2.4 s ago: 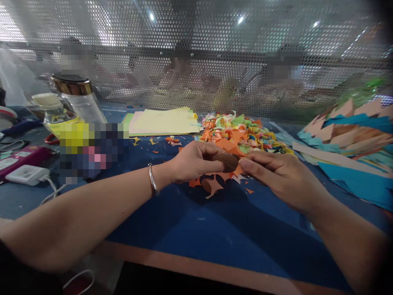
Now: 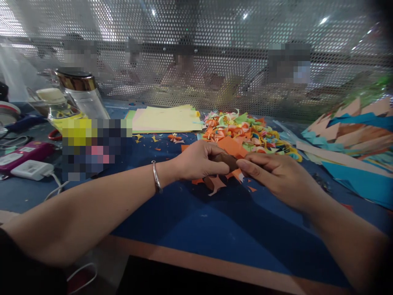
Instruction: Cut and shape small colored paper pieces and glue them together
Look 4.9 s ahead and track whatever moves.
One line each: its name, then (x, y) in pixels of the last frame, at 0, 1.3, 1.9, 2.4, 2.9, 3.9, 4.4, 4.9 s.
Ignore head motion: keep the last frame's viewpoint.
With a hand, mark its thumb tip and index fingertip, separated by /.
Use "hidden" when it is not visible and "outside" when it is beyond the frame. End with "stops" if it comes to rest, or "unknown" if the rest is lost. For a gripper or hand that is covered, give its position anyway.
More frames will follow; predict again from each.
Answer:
orange paper sheet: (230, 148) (231, 147) (232, 147) (232, 148) (233, 154) (233, 142) (206, 119) (196, 128)
pale pink paper sheet: hidden hidden hidden hidden hidden (235, 171) (235, 171) (218, 164)
large brown cardboard oval: (226, 162) (228, 163) (228, 163) (228, 163) (230, 174) (227, 193) stops
left hand: (224, 172)/(218, 172) (225, 174)/(221, 170) (223, 170)/(214, 169) (226, 172)/(215, 172) (227, 186)/(228, 176) (228, 168)/(234, 167) (202, 143)/(204, 139) (206, 167)/(205, 149)
right hand: (236, 162)/(249, 180) (238, 157)/(252, 174) (238, 162)/(244, 177) (237, 163)/(246, 179) (240, 156)/(250, 172) (236, 160)/(242, 171) (238, 159)/(247, 169) (239, 160)/(245, 169)

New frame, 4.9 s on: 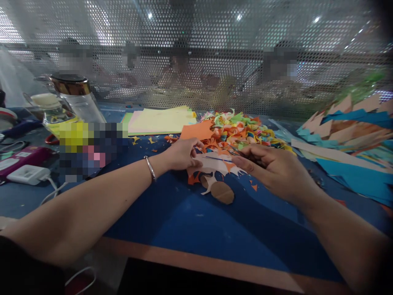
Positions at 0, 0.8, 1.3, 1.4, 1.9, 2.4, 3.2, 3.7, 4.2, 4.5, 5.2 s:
orange paper sheet: (196, 131) (196, 131) (196, 131) (196, 131) (196, 131) (196, 131) (196, 131) (196, 131) (196, 111) (225, 108) (232, 124)
pale pink paper sheet: (214, 164) (212, 138) (196, 131) (198, 129) (215, 147) stops
large brown cardboard oval: (222, 193) (222, 197) (222, 203) (222, 204) (223, 207) stops
small brown cardboard circle: (206, 182) (206, 182) (206, 182) (206, 182) (204, 166) (201, 150) (231, 162) (227, 164) (226, 163) (228, 158) (226, 158)
small dark thread snips: (247, 156) (231, 183) (230, 186) (231, 183) (235, 167) (236, 162) (248, 155) (245, 158) (243, 159) (244, 152) (243, 153)
left hand: (203, 167)/(202, 149) (195, 138)/(191, 140) (183, 137)/(185, 127) (187, 138)/(193, 129) (211, 193)/(209, 183) (222, 163)/(208, 156) (181, 138)/(184, 134) (172, 127)/(170, 124) (185, 124)/(180, 121) (204, 140)/(198, 137) (215, 155)/(226, 155)
right hand: (232, 160)/(240, 168) (217, 190)/(228, 190) (217, 195)/(231, 194) (217, 190)/(231, 191) (222, 172)/(234, 175) (222, 167)/(229, 171) (232, 157)/(237, 165) (230, 160)/(230, 167) (228, 161)/(230, 168) (231, 153)/(236, 165) (227, 155)/(233, 164)

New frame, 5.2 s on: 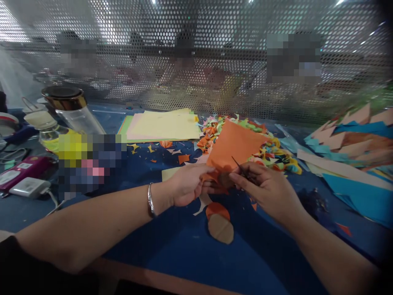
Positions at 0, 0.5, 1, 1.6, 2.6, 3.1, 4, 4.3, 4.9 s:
orange paper sheet: (235, 147) (244, 156) (230, 148) (228, 147) (223, 147) (224, 146) (226, 146) (225, 147) (222, 146)
small brown cardboard circle: (227, 178) (227, 181) (226, 174) (226, 175) (224, 173) (223, 173) (222, 176) (222, 176) (220, 172)
small dark thread snips: (245, 172) (247, 175) (253, 171) (249, 173) (243, 179) (242, 181) (240, 183) (240, 183) (248, 170)
left hand: (216, 171)/(227, 173) (222, 176)/(232, 178) (225, 177)/(228, 175) (222, 176)/(233, 173) (217, 174)/(226, 175) (216, 175)/(224, 178) (216, 174)/(224, 177) (216, 174)/(222, 176) (220, 175)/(229, 174)
right hand: (229, 173)/(234, 180) (228, 174)/(234, 181) (235, 170)/(239, 177) (233, 175)/(234, 177) (227, 181)/(230, 173) (226, 181)/(229, 173) (226, 184)/(227, 172) (227, 185)/(227, 173) (238, 176)/(238, 170)

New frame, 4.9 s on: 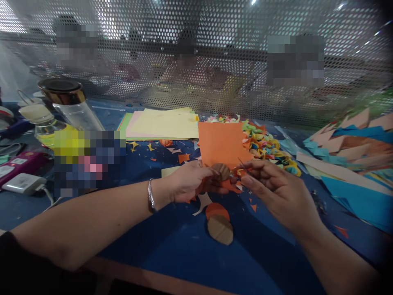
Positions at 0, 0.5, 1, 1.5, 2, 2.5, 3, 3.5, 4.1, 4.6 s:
orange paper sheet: (223, 146) (217, 136) (232, 136) (227, 139) (227, 140) (232, 141) (234, 138) (254, 141) (257, 139) (237, 131)
small brown cardboard circle: (220, 172) (217, 162) (227, 171) (227, 175) (229, 175) (229, 175) (230, 175) (229, 174) (227, 172) (213, 162)
small dark thread snips: (249, 170) (248, 169) (245, 172) (244, 174) (245, 174) (246, 174) (246, 173) (243, 174) (242, 175) (245, 172)
left hand: (220, 176)/(230, 174) (223, 164)/(218, 167) (229, 169)/(226, 178) (231, 174)/(231, 177) (235, 175)/(234, 180) (236, 177)/(231, 181) (237, 176)/(234, 174) (236, 176)/(232, 170) (228, 173)/(227, 170) (220, 164)/(204, 148)
right hand: (239, 177)/(238, 171) (241, 172)/(234, 176) (237, 173)/(234, 182) (234, 176)/(233, 182) (237, 176)/(233, 188) (238, 176)/(234, 188) (238, 177)/(233, 189) (240, 175)/(260, 203) (239, 177)/(256, 201) (247, 174)/(246, 191)

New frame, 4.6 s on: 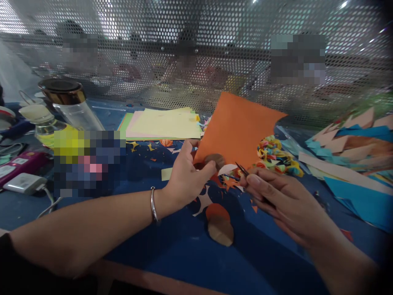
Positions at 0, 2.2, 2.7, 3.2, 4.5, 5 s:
orange paper sheet: (238, 131) (276, 190) (280, 196) (257, 170) (232, 167) (237, 162)
small brown cardboard circle: (214, 162) (225, 174) (224, 174) (216, 163) (226, 178) (223, 171)
left hand: (220, 165)/(204, 148) (229, 182)/(220, 153) (233, 181)/(218, 153) (221, 167)/(206, 146) (233, 186)/(221, 158) (240, 177)/(216, 172)

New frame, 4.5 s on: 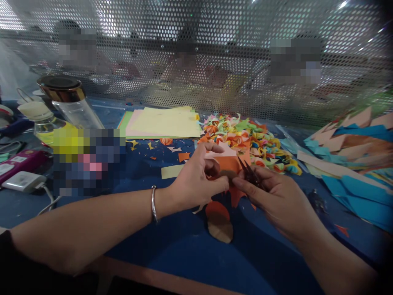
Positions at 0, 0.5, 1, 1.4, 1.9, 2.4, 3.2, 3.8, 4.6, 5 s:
orange paper sheet: (232, 165) (237, 159) (233, 155) (235, 158) (249, 163) (245, 164) (249, 165) (250, 163) (241, 157) (226, 157)
small brown cardboard circle: (226, 175) (223, 169) (217, 162) (222, 169) (226, 174) (228, 174) (226, 172) (226, 173) (226, 174) (226, 178)
small dark thread snips: (251, 175) (245, 173) (236, 172) (238, 173) (242, 174) stops
left hand: (233, 183)/(221, 156) (240, 174)/(216, 170) (228, 162)/(211, 159) (234, 169)/(216, 166) (245, 177)/(218, 174) (245, 180)/(223, 172) (247, 181)/(229, 176) (250, 186)/(231, 178) (238, 180)/(225, 187) (237, 184)/(210, 186)
right hand: (231, 177)/(238, 187) (232, 175)/(233, 183) (235, 172)/(239, 191) (237, 173)/(240, 192) (237, 175)/(234, 190) (239, 175)/(238, 193) (237, 177)/(237, 189) (237, 176)/(234, 187) (237, 176)/(241, 195) (237, 173)/(242, 187)

